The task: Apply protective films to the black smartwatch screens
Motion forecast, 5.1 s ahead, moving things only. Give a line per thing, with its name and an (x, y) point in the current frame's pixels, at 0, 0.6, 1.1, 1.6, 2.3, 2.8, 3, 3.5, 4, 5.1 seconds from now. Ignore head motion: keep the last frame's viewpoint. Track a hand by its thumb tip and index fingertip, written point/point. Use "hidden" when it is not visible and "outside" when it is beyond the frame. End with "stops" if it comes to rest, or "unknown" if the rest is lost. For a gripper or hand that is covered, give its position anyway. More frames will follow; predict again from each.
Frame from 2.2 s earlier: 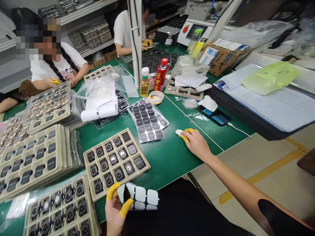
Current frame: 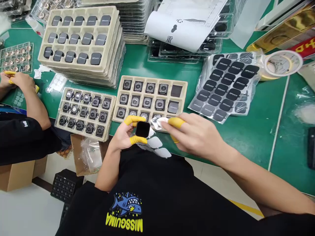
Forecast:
black smartwatch body: (143, 129) (148, 134) (145, 132) (146, 137) (147, 135) (149, 138) (150, 135) (150, 133) (148, 132) (120, 145)
small white wiping cloth: (160, 123) (149, 140) (169, 127) (147, 138) (157, 134) (148, 135) (163, 127) (214, 132) (242, 130) (245, 130)
clear backing sheet with films: (156, 145) (157, 158) (158, 150) (159, 161) (161, 154) (163, 161) (163, 150) (168, 146) (173, 139) (181, 151)
left hand: (146, 145)/(145, 120) (149, 155)/(150, 127) (149, 149)/(145, 123) (152, 155)/(153, 128) (149, 155)/(149, 126) (154, 159)/(155, 132) (152, 153)/(150, 127) (154, 152)/(151, 125) (153, 150)/(147, 122) (106, 165)/(126, 138)
right hand: (171, 128)/(158, 125) (158, 146)/(148, 143) (182, 135)/(165, 128) (155, 145)/(146, 140) (168, 141)/(154, 136) (155, 143)/(146, 139) (175, 131)/(161, 129) (218, 139)/(211, 132) (238, 134)/(242, 129) (198, 142)/(186, 141)

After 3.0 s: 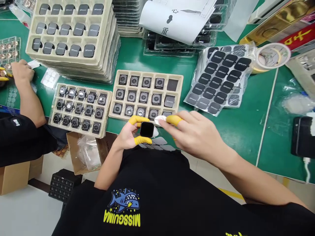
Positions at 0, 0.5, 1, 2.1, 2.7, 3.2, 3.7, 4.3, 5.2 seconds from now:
black smartwatch body: (147, 129) (147, 127) (145, 125) (117, 139) (145, 150) (146, 138) (139, 137) (143, 133) (141, 123)
small white wiping cloth: (160, 120) (208, 124) (234, 122) (237, 122) stops
clear backing sheet with films: (160, 144) (165, 139) (170, 131) (177, 143) (184, 146) (168, 130) (168, 136) (163, 127) (158, 126)
black protective film with logo: hidden hidden hidden hidden hidden (182, 126) (180, 121) (174, 126) (170, 135)
left hand: (149, 146)/(147, 121) (151, 145)/(147, 119) (150, 143)/(143, 115) (102, 159)/(123, 131) (137, 174)/(150, 142) (148, 157)/(150, 130) (141, 153)/(142, 128) (148, 146)/(145, 124) (147, 133)/(140, 116)
right hand: (171, 124)/(157, 122) (212, 130)/(206, 124) (231, 126)/(234, 121) (194, 134)/(182, 132) (197, 143)/(182, 144) (172, 134)/(172, 116) (170, 127)/(173, 121) (172, 124)/(171, 121) (173, 139)/(173, 143)

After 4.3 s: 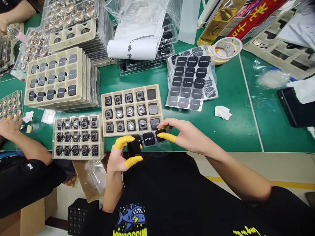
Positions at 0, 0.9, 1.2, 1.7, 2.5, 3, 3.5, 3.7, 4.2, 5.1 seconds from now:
black smartwatch body: (134, 149) (133, 138) (142, 140) stops
clear backing sheet with films: (150, 139) (148, 138) (153, 141) hidden hidden hidden hidden hidden hidden (156, 161)
black protective film with logo: (160, 135) (157, 146) (150, 139) (139, 143) (141, 143) (140, 143) (140, 143) (140, 143) (143, 143) (142, 140)
left hand: (141, 160)/(133, 140) (140, 147)/(131, 132) (150, 154)/(140, 132) (152, 159)/(140, 133) (149, 161)/(140, 135) (148, 160)/(140, 134) (148, 160)/(139, 133) (148, 159)/(139, 134) (149, 161)/(142, 136) (148, 154)/(143, 135)
right hand: (158, 134)/(157, 131) (162, 149)/(161, 153) (154, 138)/(158, 139) (137, 140)/(144, 140) (138, 141)/(143, 142) (139, 140)/(142, 141) (140, 139)/(142, 141) (140, 140)/(141, 141) (140, 148)/(144, 141) (138, 138)/(144, 141)

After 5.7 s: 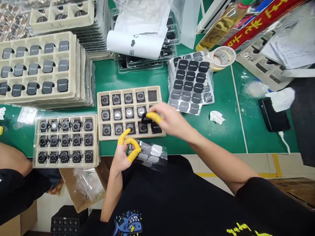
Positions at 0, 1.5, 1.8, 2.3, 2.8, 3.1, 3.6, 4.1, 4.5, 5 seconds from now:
black smartwatch body: (146, 119) (153, 95) stops
black smartwatch body: (143, 128) (144, 143) (140, 150) (143, 159) (139, 154) (137, 145) (135, 145) (142, 144) (152, 147) (147, 154)
small white wiping cloth: (217, 117) (217, 117) (217, 117) (217, 117) (217, 117) (217, 117) (217, 117) (220, 111) (207, 119) (150, 152)
clear backing sheet with films: (150, 155) (143, 164) (148, 167) (153, 169) (146, 165) (153, 159) (151, 160) (158, 158) (170, 162) (168, 174)
black protective film with logo: (146, 119) (153, 95) stops
left hand: (140, 149)/(131, 130) (141, 152)/(140, 138) (140, 155)/(143, 151) (152, 167)/(145, 142) (142, 154)/(136, 141) (142, 149)/(131, 136) (139, 150)/(130, 136) (146, 148)/(134, 135) (158, 156)/(149, 138) (159, 164)/(153, 145)
right hand: (148, 113)/(147, 116) (141, 142)/(139, 139) (135, 153)/(136, 148) (141, 151)/(143, 151) (141, 145)/(136, 147) (174, 123)/(173, 125) (262, 70)/(272, 66) (220, 110)/(218, 107) (204, 123)/(200, 118) (160, 160)/(146, 161)

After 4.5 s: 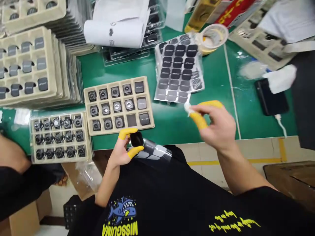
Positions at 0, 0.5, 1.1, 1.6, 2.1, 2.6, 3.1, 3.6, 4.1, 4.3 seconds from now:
black smartwatch body: (136, 139) (132, 146) (134, 143) (130, 141) (134, 145) (132, 146) (132, 142) (131, 144) (131, 143) (129, 142)
small white wiping cloth: (188, 108) (133, 144) (136, 147) (138, 134) (132, 150) (140, 146) (138, 137) (127, 141) (127, 150) (127, 138)
clear backing sheet with films: (155, 152) (151, 164) (149, 163) (147, 160) (148, 174) (145, 171) (147, 164) (148, 168) (146, 167) (147, 164)
left hand: (143, 148)/(135, 131) (143, 155)/(138, 137) (140, 156)/(136, 135) (135, 153)/(129, 134) (139, 159)/(139, 139) (136, 160)/(134, 138) (135, 154)/(132, 134) (138, 159)/(135, 136) (135, 157)/(132, 135) (131, 155)/(128, 136)
right hand: (188, 112)/(185, 108) (142, 151)/(130, 153) (145, 153)/(134, 155) (148, 135)/(138, 135) (140, 156)/(133, 153) (152, 148)/(141, 149) (146, 139)/(140, 139) (137, 146)/(128, 143) (136, 153)/(128, 152) (137, 141)/(128, 140)

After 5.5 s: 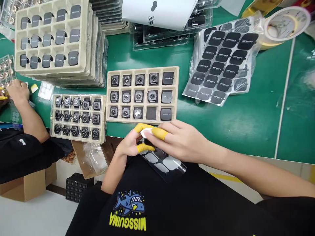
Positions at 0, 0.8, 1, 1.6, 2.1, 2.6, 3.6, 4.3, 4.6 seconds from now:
black smartwatch body: (148, 138) (146, 134) (149, 134) (146, 135) (148, 138) (148, 137) (146, 135) (149, 133) (143, 132)
small white wiping cloth: (146, 132) (157, 129) (149, 143) (157, 135) (148, 140) (161, 141) (172, 127) (155, 124) (201, 110)
clear backing sheet with films: (165, 164) (162, 157) (159, 162) (161, 160) (159, 169) (162, 164) (166, 154) (165, 156) (164, 146)
left hand: (154, 154)/(153, 131) (151, 146)/(147, 126) (151, 146)/(151, 127) (150, 149)/(148, 127) (153, 151)/(154, 132) (151, 152)/(150, 129) (150, 148)/(146, 125) (152, 147)/(149, 125) (148, 144)/(141, 122)
right hand: (156, 139)/(147, 134) (165, 134)/(155, 131) (156, 149)/(148, 144) (168, 139)/(156, 137) (154, 146)/(147, 143) (171, 145)/(159, 144) (186, 130)/(167, 129) (163, 129)/(151, 128) (207, 117)/(199, 110)

